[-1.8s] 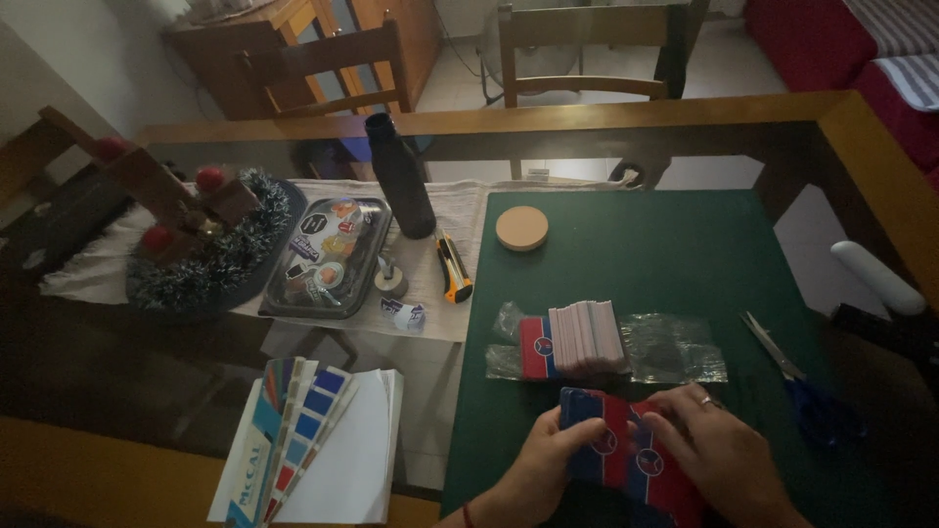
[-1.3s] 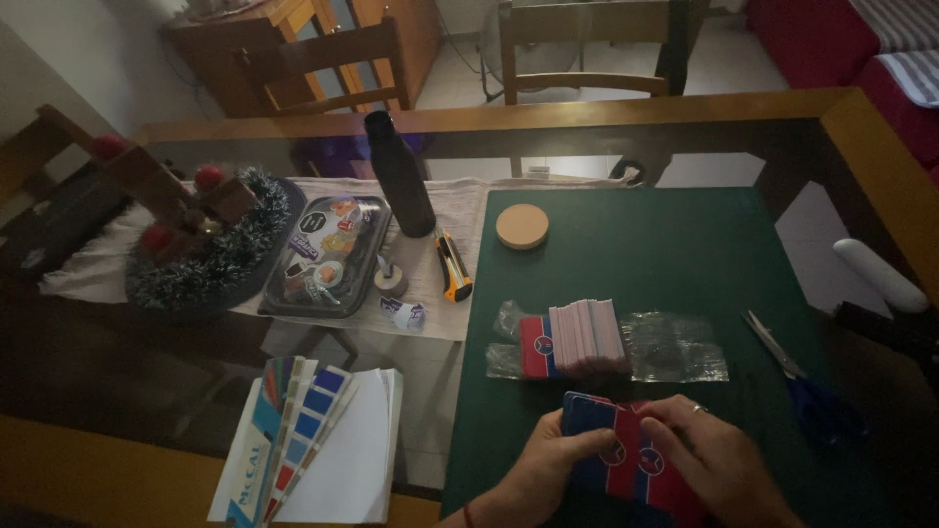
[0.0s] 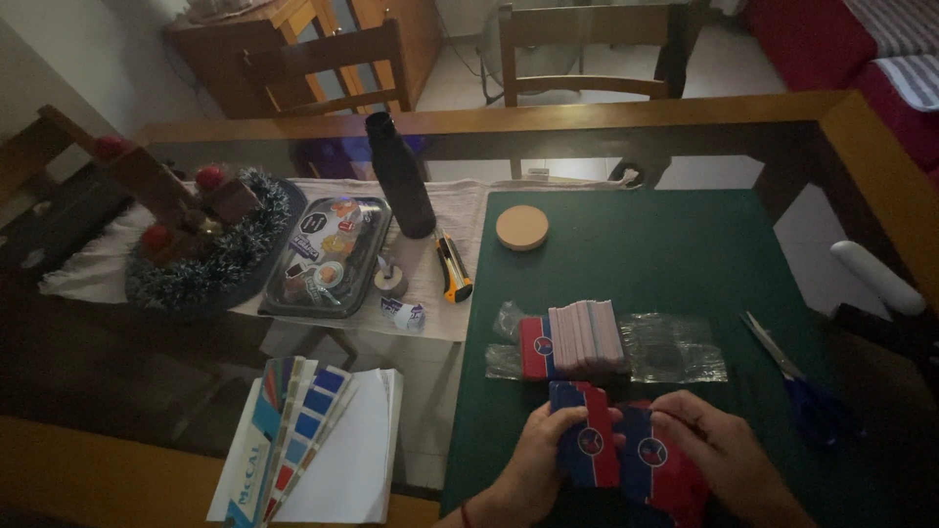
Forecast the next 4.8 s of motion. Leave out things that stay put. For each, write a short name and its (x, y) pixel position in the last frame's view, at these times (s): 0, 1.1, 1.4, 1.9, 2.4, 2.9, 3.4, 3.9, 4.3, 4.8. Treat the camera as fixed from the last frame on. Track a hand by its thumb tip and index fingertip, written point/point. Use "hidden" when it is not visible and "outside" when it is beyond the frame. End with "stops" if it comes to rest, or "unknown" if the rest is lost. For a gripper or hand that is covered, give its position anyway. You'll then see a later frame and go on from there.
left hand: (585, 400)/(595, 396) (618, 441)/(622, 425) (596, 406)/(608, 410) (615, 432)/(623, 414) (621, 445)/(630, 427) (613, 434)/(619, 419) (611, 435)/(619, 415) (613, 432)/(621, 418) (611, 428)/(613, 407) (608, 423)/(610, 408)
right hand: (660, 421)/(644, 421) (635, 446)/(623, 447) (651, 423)/(639, 427) (657, 414)/(637, 414) (644, 439)/(625, 409) (631, 444)/(620, 402) (632, 448)/(624, 403) (638, 445)/(629, 409) (643, 435)/(638, 399) (655, 419)/(629, 409)

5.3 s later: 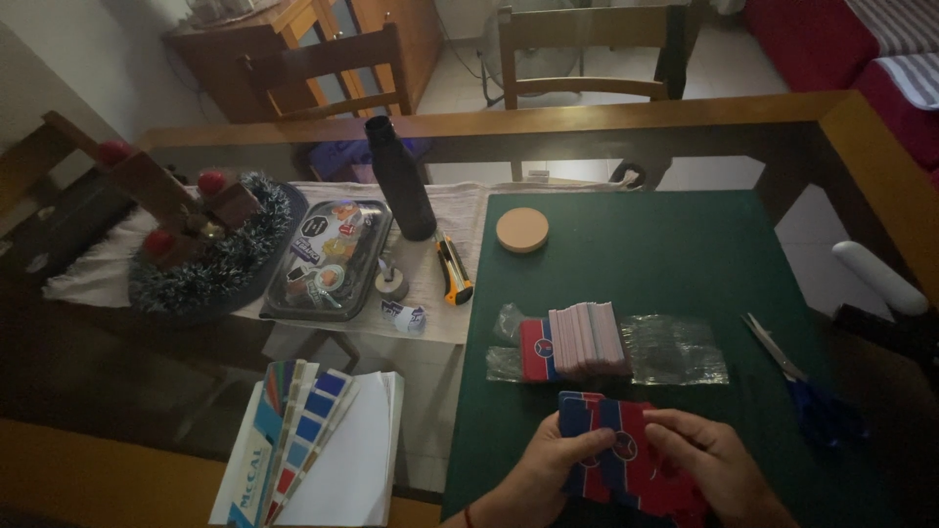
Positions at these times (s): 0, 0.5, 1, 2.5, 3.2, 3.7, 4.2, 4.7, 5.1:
red and blue card: (624, 446) (629, 445) (634, 449) (637, 448) (639, 448) (645, 456) (640, 456) (645, 450) hidden
left hand: (609, 426)/(617, 412) (614, 432)/(616, 415) (617, 436)/(626, 424) (611, 432)/(618, 410) (613, 434)/(617, 415) (603, 427)/(605, 414) (606, 429)/(607, 417) (589, 404)/(592, 398) (609, 427)/(608, 416)
right hand: (659, 426)/(636, 414) (659, 423)/(639, 408) (650, 433)/(645, 452) (622, 449)/(621, 400) (622, 446)/(622, 402) (636, 443)/(627, 388) (633, 447)/(628, 410) (653, 430)/(639, 411) (619, 461)/(625, 391)

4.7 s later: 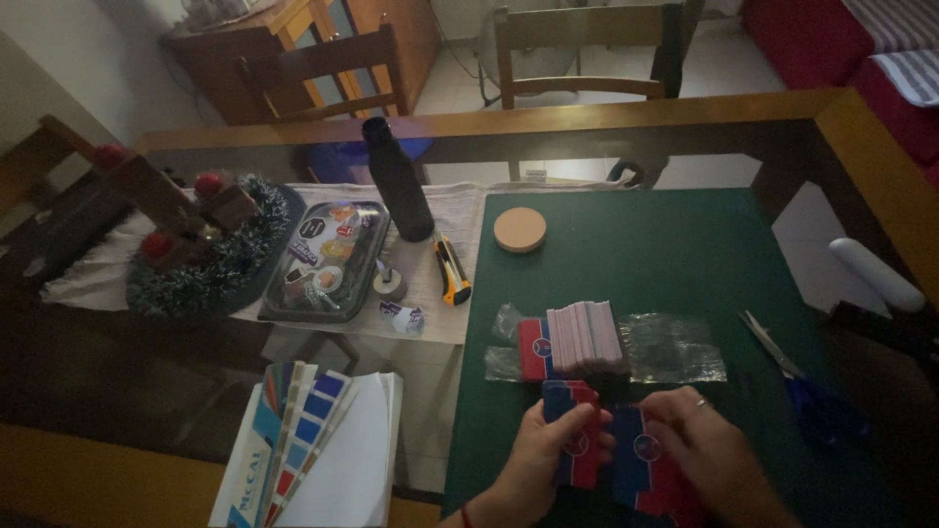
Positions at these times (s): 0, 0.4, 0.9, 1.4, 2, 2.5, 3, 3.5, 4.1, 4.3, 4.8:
small stack of red and blue cards: (574, 431) (586, 438) (595, 449) (605, 449) (610, 451) (615, 456) (605, 444) (596, 438) (596, 443) (581, 429) (586, 432)
red and blue card: hidden hidden hidden hidden hidden hidden hidden hidden (630, 450) (656, 440) (652, 457)
left hand: (588, 403)/(591, 397) (609, 427)/(608, 415) (614, 437)/(621, 421) (610, 428)/(623, 425) (588, 395)/(620, 410) (593, 403)/(633, 421) (614, 427)/(623, 419) (613, 432)/(615, 416) (614, 432)/(621, 414) (585, 409)/(593, 406) (603, 418)/(606, 404)
right hand: (653, 428)/(639, 410) (619, 460)/(625, 390) (594, 517)/(581, 421) (607, 516)/(604, 401) (604, 508)/(605, 401) (606, 516)/(604, 402) (612, 491)/(604, 399) (632, 431)/(630, 388) (640, 435)/(627, 429) (664, 417)/(649, 408) (646, 443)/(656, 403)

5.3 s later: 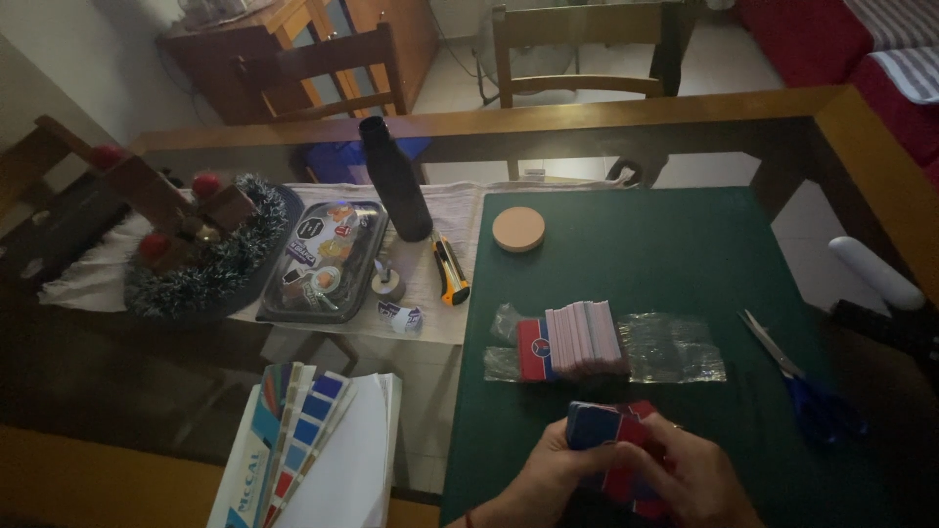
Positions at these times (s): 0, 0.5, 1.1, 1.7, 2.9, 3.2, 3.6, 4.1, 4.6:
small stack of red and blue cards: (599, 440) (580, 430) (583, 427) (599, 438) (595, 438) (595, 438) (595, 437) (575, 425) (582, 430)
red and blue card: (624, 444) (655, 434) (650, 459) hidden hidden hidden hidden hidden hidden
left hand: (621, 442)/(629, 418) (578, 397)/(598, 409) (591, 404)/(599, 403) (622, 446)/(628, 431) (613, 432)/(620, 417) (614, 434)/(621, 421) (614, 429)/(625, 415) (581, 392)/(598, 399) (604, 419)/(602, 401)
right hand: (626, 445)/(613, 434) (666, 415)/(651, 403) (646, 441)/(661, 439) (636, 438)/(624, 444) (635, 449)/(624, 396) (640, 443)/(627, 399) (641, 435)/(626, 404) (664, 414)/(656, 436) (660, 429)/(650, 443)

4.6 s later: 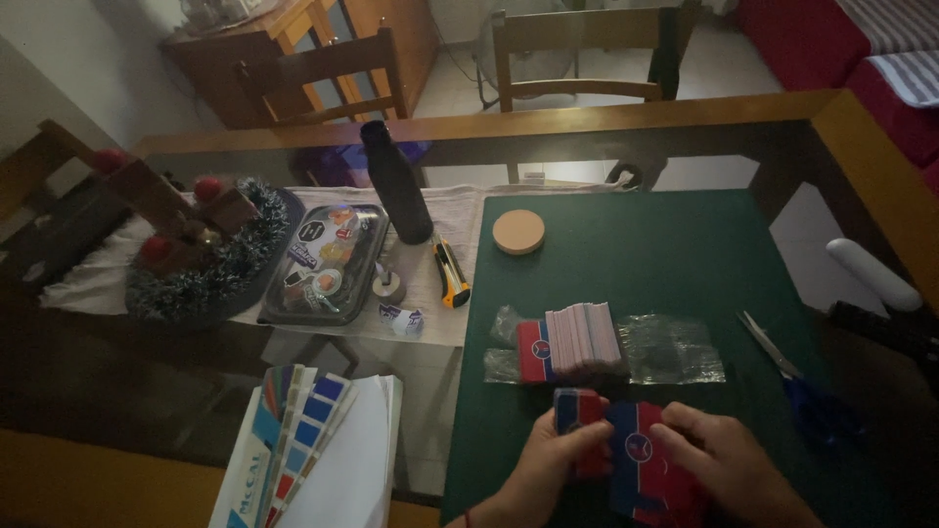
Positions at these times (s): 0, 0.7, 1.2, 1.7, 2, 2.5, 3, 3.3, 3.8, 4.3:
red and blue card: hidden hidden hidden hidden hidden hidden hidden (618, 449) (625, 450) (646, 447)
left hand: (604, 420)/(602, 403) (605, 429)/(606, 407) (602, 428)/(605, 407) (605, 426)/(605, 406) (580, 406)/(588, 392) (602, 419)/(609, 411) (605, 426)/(611, 415) (615, 436)/(619, 420) (612, 435)/(620, 420) (586, 404)/(592, 401)
right hand: (660, 431)/(650, 444) (641, 447)/(622, 444) (644, 444)/(624, 441) (645, 442)/(628, 401) (646, 448)/(639, 412) (642, 430)/(635, 412) (638, 437)/(624, 423) (629, 440)/(622, 439) (643, 438)/(622, 426) (653, 425)/(646, 422)

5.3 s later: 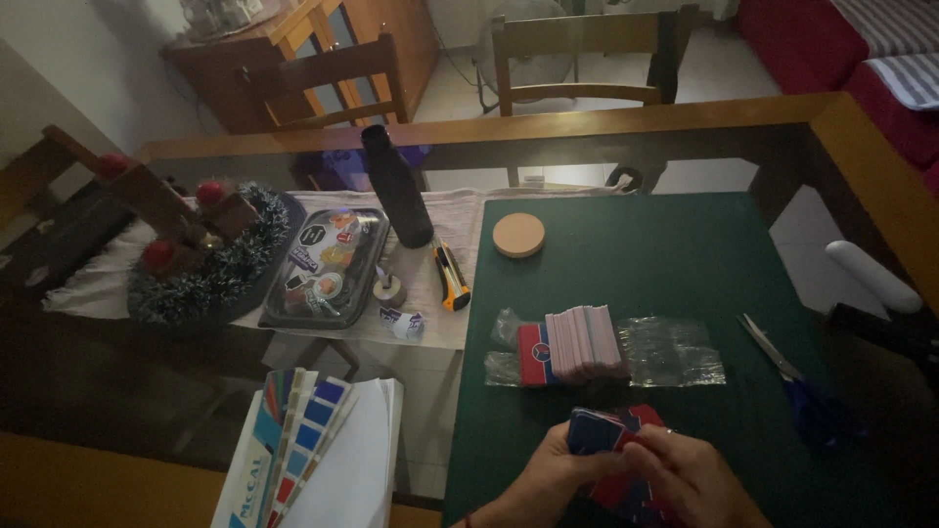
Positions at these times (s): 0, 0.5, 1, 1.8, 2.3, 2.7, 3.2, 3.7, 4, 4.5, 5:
small stack of red and blue cards: (599, 443) (583, 438) (591, 443) (593, 445) (588, 438) (581, 442) (586, 441) (594, 455) (594, 464) (609, 466) (626, 469)
red and blue card: (625, 450) (644, 443) (644, 457) hidden hidden hidden hidden hidden hidden hidden hidden
red and blue card: hidden hidden hidden hidden (630, 444) (644, 449) (644, 457) hidden hidden hidden hidden
left hand: (622, 447)/(632, 433) (581, 399)/(604, 407) (601, 421)/(611, 416) (609, 432)/(613, 425) (600, 403)/(614, 412) (586, 420)/(596, 396) (603, 423)/(606, 408) (625, 462)/(631, 437) (617, 455)/(632, 431) (614, 434)/(635, 431) (561, 397)/(578, 381)
right hand: (631, 443)/(616, 458) (660, 420)/(641, 418) (650, 439)/(651, 419) (642, 433)/(626, 434) (658, 423)/(634, 421) (654, 428)/(644, 417) (643, 427)/(640, 394) (606, 518)/(586, 419) (616, 507)/(587, 429) (603, 518)/(601, 417) (600, 497)/(608, 415)

